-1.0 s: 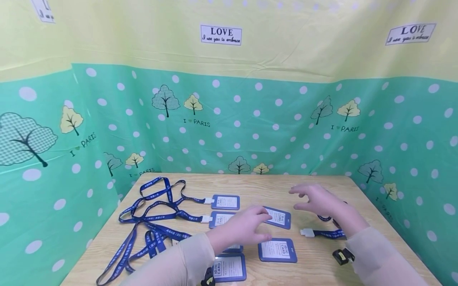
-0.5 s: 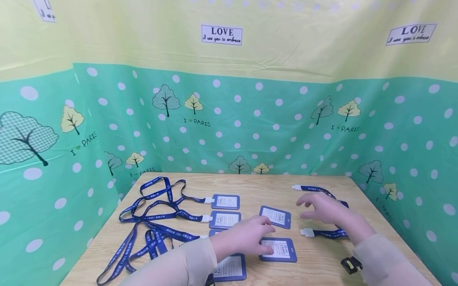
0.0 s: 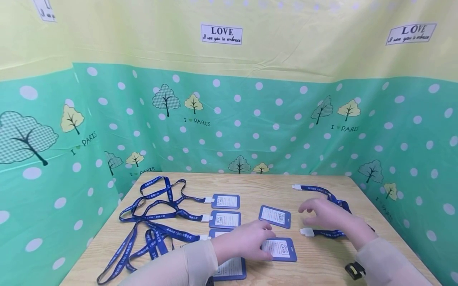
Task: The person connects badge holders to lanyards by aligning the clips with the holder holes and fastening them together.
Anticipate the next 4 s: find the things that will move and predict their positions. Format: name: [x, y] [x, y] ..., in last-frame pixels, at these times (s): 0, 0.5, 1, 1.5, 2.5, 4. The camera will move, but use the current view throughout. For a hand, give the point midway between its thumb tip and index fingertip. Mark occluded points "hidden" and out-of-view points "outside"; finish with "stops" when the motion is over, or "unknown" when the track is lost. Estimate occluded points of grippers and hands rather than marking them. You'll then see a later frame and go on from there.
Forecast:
blue lanyard with white clip: [335, 234] [335, 234] [366, 229] [366, 230] [368, 232] [374, 243]
right hand: [299, 220] [303, 225] [305, 233] [306, 238] [310, 243] [310, 253]

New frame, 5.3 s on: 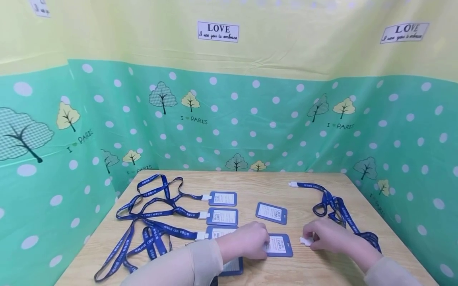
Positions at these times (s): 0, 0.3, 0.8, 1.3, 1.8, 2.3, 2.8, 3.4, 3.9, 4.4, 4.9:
blue lanyard with white clip: [368, 237] [368, 236] [367, 236] [366, 237] [364, 237] [363, 238] [362, 238] stops
left hand: [266, 254] [264, 255] [260, 256] stops
right hand: [306, 248] [306, 248] [305, 247] [304, 249] [302, 249] [301, 251] [298, 253] [295, 254] stops

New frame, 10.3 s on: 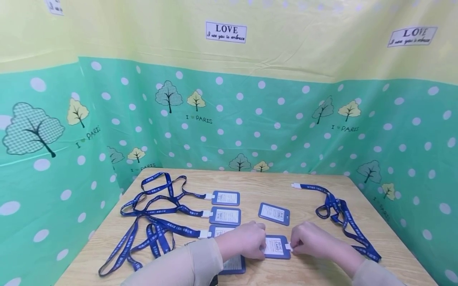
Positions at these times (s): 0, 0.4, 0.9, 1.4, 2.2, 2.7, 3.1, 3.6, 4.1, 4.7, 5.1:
blue lanyard with white clip: [361, 241] [363, 243] [327, 239] stops
blue lanyard with white clip: [330, 201] [330, 201] [330, 201] [330, 201] [330, 201] [330, 201] [330, 201] [331, 192] stops
left hand: [262, 259] [263, 258] [269, 247] [274, 208] [272, 183] [273, 182] [272, 184] [269, 187] [267, 190] [269, 192] [269, 194]
right hand: [290, 254] [290, 254] [291, 229] [295, 195] [297, 168] [305, 168] [302, 180] [298, 190] [298, 193] [298, 195] [300, 198]

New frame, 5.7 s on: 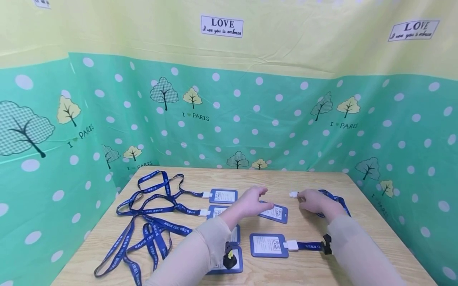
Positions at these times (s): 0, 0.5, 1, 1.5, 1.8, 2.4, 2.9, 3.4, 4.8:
blue lanyard with white clip: [332, 196] [333, 199] [334, 202] [329, 210] [329, 210] [329, 210] [334, 200] [334, 200] [338, 203]
left hand: [269, 198] [269, 205] [270, 212] [270, 202] [273, 199] [272, 205] [272, 207] [269, 208] [271, 198]
right hand: [298, 202] [300, 209] [301, 216] [298, 199] [296, 200] [295, 210] [295, 212] [298, 214] [300, 218]

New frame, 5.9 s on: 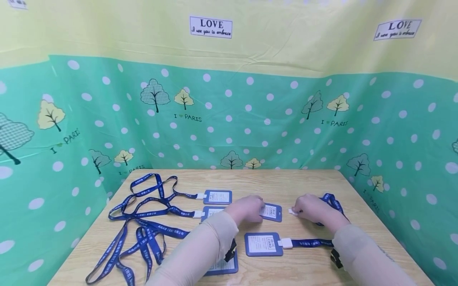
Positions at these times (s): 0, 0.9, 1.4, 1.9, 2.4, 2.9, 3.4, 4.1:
left hand: [260, 216] [250, 223] stops
right hand: [293, 216] [293, 216] [293, 217] [293, 218] [292, 219] [288, 221] [288, 221] [282, 222]

